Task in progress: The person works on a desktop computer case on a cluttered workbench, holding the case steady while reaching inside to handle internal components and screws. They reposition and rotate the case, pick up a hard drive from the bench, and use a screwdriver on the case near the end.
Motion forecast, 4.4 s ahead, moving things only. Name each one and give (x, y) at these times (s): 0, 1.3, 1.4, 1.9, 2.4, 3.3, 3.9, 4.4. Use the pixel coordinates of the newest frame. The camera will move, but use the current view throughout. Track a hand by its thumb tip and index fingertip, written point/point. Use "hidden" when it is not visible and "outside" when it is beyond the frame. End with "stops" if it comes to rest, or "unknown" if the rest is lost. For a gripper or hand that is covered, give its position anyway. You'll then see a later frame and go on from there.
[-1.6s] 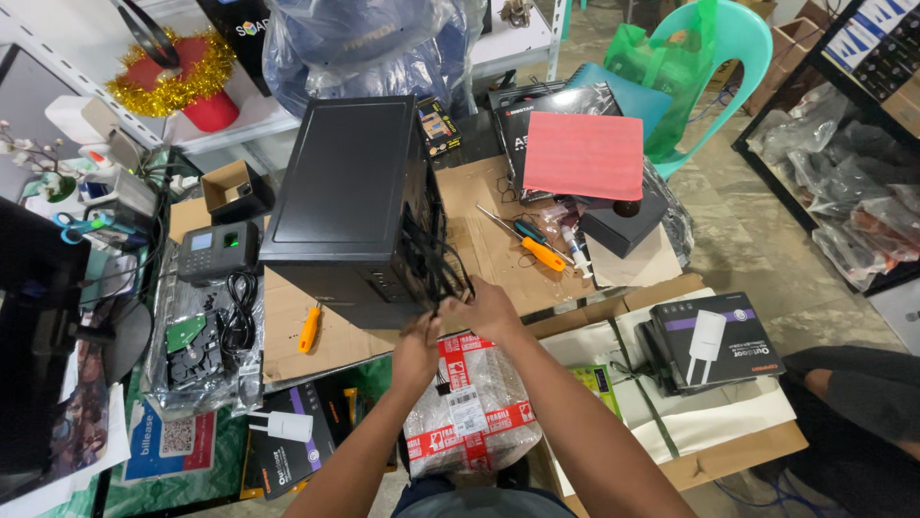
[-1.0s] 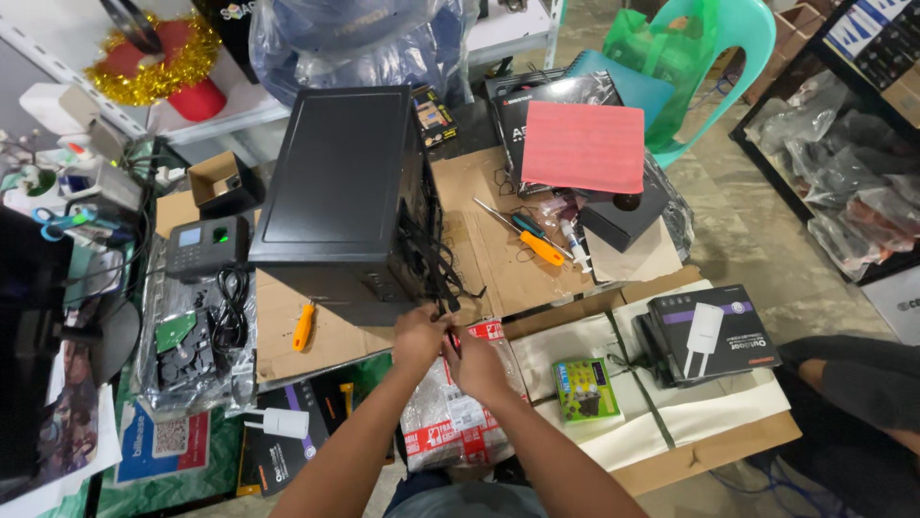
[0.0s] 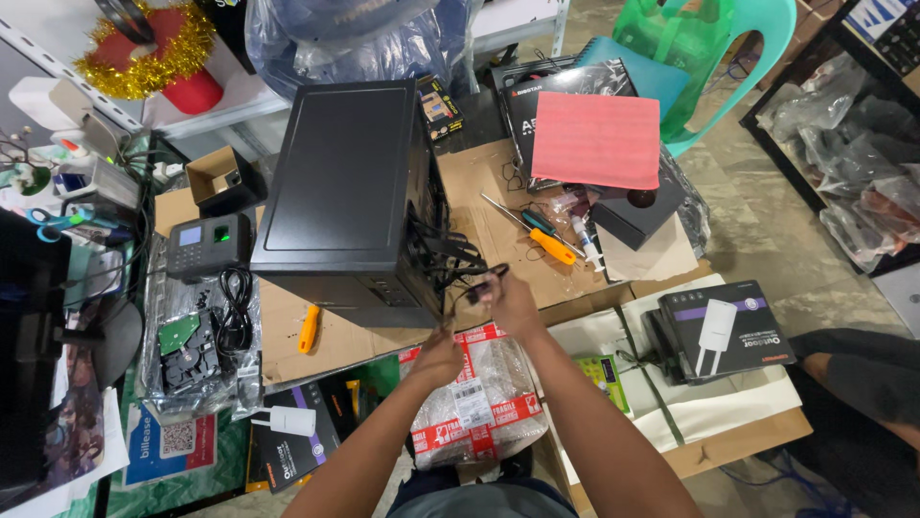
black desktop computer case: (352, 201) (357, 202) (355, 201) (365, 203) (410, 207) (422, 202) stops
bundle of black power cables: (453, 262) (453, 257) (452, 256) (470, 256) hidden hidden hidden hidden
silver hard drive: (184, 344) (184, 344) (184, 344) (184, 344) (184, 344) (184, 344) (171, 334) (143, 327)
left hand: (456, 345)/(450, 317) (368, 337)/(338, 307) (371, 324)/(340, 296) (386, 315)/(359, 298) (431, 315)/(410, 311) (412, 355)/(392, 337) (205, 346)/(146, 342) (123, 353)/(133, 345)
right hand: (488, 275)/(485, 278) (462, 279)/(465, 266) (462, 276)/(464, 262) (458, 281)/(450, 277) (491, 261)/(487, 254) (508, 282)/(498, 286) (269, 398)/(268, 402) (215, 393)/(223, 399)

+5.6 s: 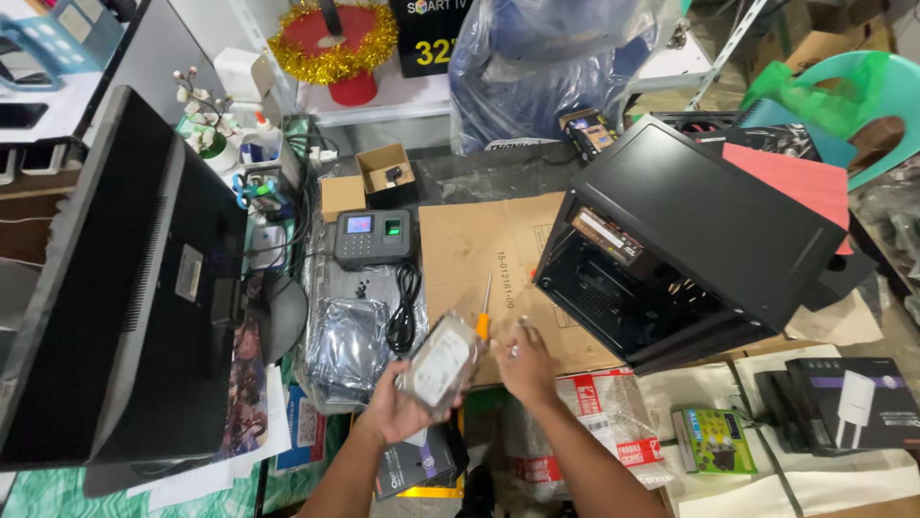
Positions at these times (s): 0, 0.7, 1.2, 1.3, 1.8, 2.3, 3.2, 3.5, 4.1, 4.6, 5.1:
silver hard drive: (440, 363) (434, 333) (465, 335) (466, 336) (493, 373) stops
black SATA cable: (523, 335) (505, 317) (521, 317) (521, 320) (555, 350) (591, 483) outside outside outside outside outside
small clear plastic bag: (523, 332) (506, 313) (522, 314) (522, 317) (555, 346) (588, 475) outside outside outside outside outside
left hand: (407, 359)/(453, 360) (404, 324)/(431, 326) (446, 344)/(475, 357) (455, 350)/(475, 366) (454, 412)/(453, 406) outside outside outside outside outside outside
right hand: (500, 344)/(513, 342) (481, 353)/(500, 327) (508, 352)/(512, 340) (512, 357)/(514, 344) (556, 392)/(552, 366) outside/(589, 488) outside outside outside outside outside

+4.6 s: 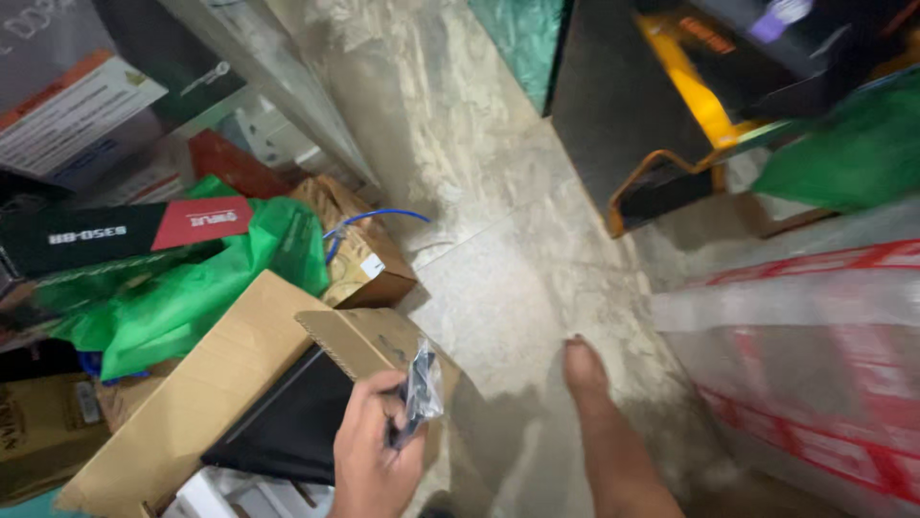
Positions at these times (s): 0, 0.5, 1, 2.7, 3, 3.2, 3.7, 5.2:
black SATA cable: (415, 397) (738, 346) hidden hidden hidden hidden hidden hidden
small clear plastic bag: (423, 386) (763, 310) hidden hidden hidden hidden hidden hidden
tiny black screw: (571, 341) outside hidden hidden hidden hidden hidden hidden
left hand: (418, 414)/(398, 417) (734, 413)/(701, 332) unknown
right hand: (561, 334)/(559, 333) outside unknown

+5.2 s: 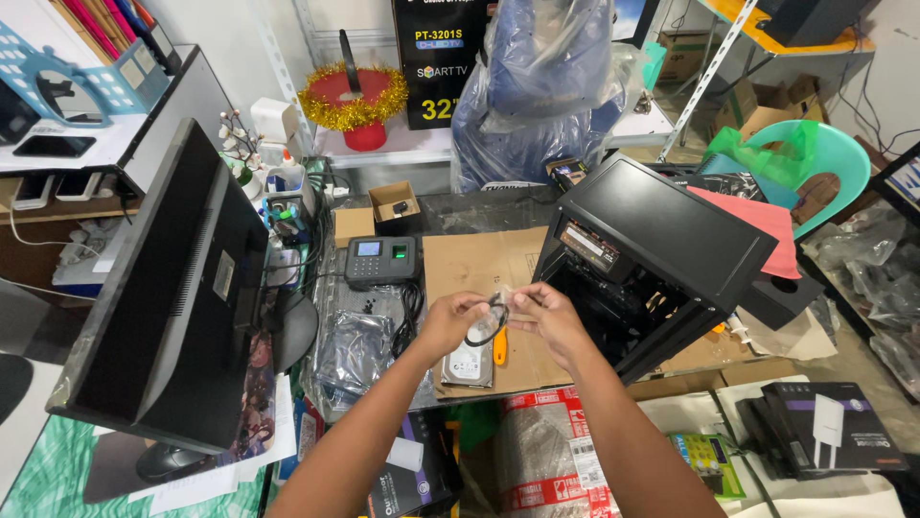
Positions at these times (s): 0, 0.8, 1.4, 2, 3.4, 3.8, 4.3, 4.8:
black SATA cable: (486, 321) (495, 331) (501, 321) (492, 338) (481, 323) (502, 314) (488, 326) (513, 330)
small clear plastic bag: (490, 312) (492, 331) (504, 318) (492, 335) (483, 320) (509, 314) (496, 329) (514, 336)
left hand: (487, 310)/(487, 303) (498, 310)/(496, 306) (508, 318)/(502, 308) (510, 325)/(507, 314) (480, 285)/(475, 306) (512, 303)/(505, 311) (489, 290)/(496, 296) (525, 315)/(515, 314)
right hand: (518, 297)/(515, 296) (507, 299)/(503, 301) (525, 302)/(516, 304) (518, 305)/(511, 309) (523, 305)/(509, 311) (521, 316)/(516, 328) (510, 330)/(512, 338) (520, 323)/(517, 328)

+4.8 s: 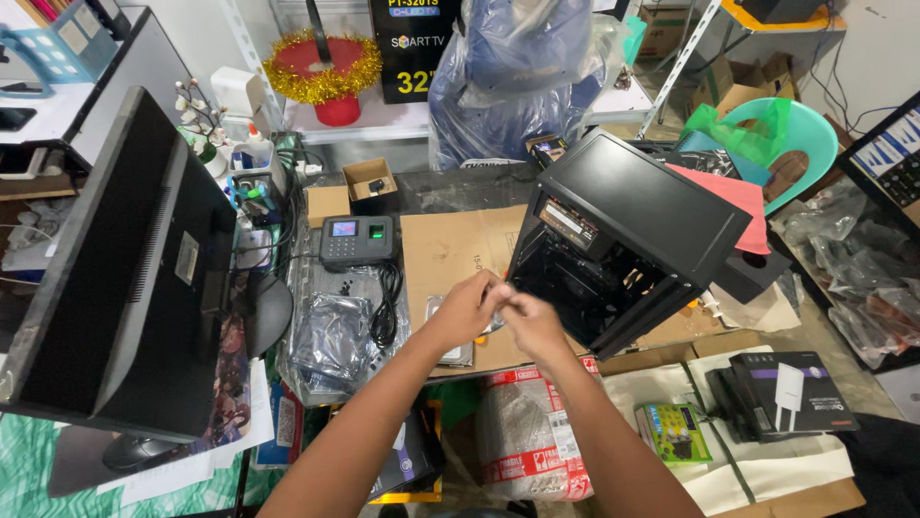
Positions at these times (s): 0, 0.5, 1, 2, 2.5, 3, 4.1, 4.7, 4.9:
orange-handled screwdriver: (479, 314) (479, 314) (479, 314) (479, 314) (479, 314) (479, 314) (439, 342) (475, 352) (505, 341)
black SATA cable: (492, 309) (494, 316) (469, 300) (465, 305) (474, 327) (527, 362) (537, 371) (483, 317) (482, 303)
small clear plastic bag: (493, 315) (493, 316) (497, 325) (656, 420) hidden hidden hidden hidden hidden
left hand: (503, 294)/(493, 293) (456, 322)/(454, 322) (453, 327)/(458, 329) (454, 317)/(466, 308) (447, 305)/(446, 285) (467, 320)/(462, 316) (454, 324)/(454, 319) (483, 333)/(479, 349) (494, 348)/(489, 361)
right hand: (499, 302)/(496, 308) (530, 309)/(529, 318) (508, 323)/(504, 321) (635, 442)/(641, 435) (522, 311)/(511, 315) (560, 342)/(546, 356) (538, 366)/(522, 363) (489, 347)/(488, 353) (514, 336)/(496, 340)

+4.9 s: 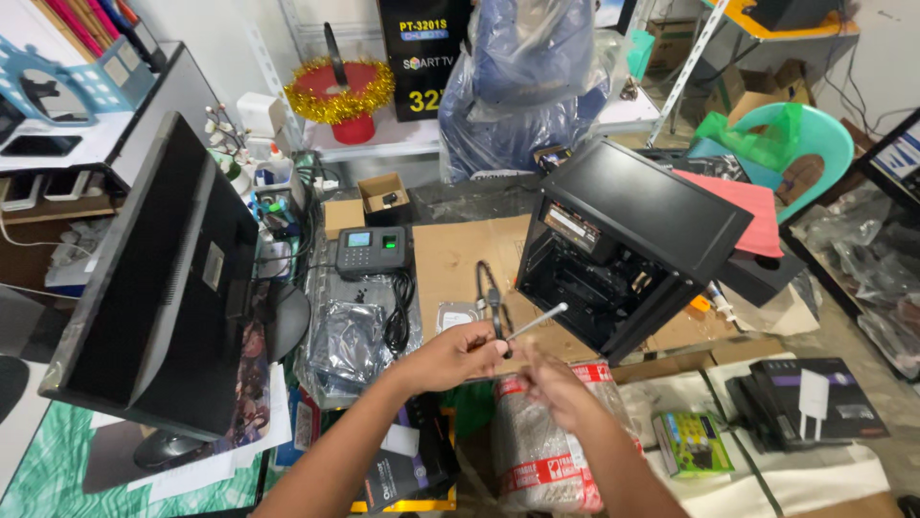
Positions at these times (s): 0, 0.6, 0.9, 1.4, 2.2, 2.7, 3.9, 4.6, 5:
silver hard drive: (457, 322) (457, 322) (457, 322) (457, 322) (457, 322) (457, 322) (441, 332) (445, 343) (445, 343)
orange-handled screwdriver: (510, 335) (490, 314) (482, 301) (491, 300) (478, 332) (458, 286) (448, 287) (467, 341) (452, 329)
black SATA cable: (492, 305) (515, 309) (497, 307) (498, 329) (492, 317) (474, 306) (455, 313) (487, 347) (480, 316)
left hand: (503, 349)/(499, 362) (490, 324)/(484, 314) (483, 315)/(472, 314) (485, 320)/(478, 269) (485, 309)/(500, 331) (474, 304)/(463, 289) (455, 301)/(459, 290) (471, 352)/(478, 347) (468, 340)/(464, 316)
right hand: (524, 339)/(508, 344) (518, 304)/(517, 282) (508, 320)/(501, 303) (515, 337)/(505, 320) (515, 346)/(508, 330) (509, 320)/(500, 309) (478, 330)/(466, 353) (522, 315)/(506, 314) (500, 319)/(495, 305)

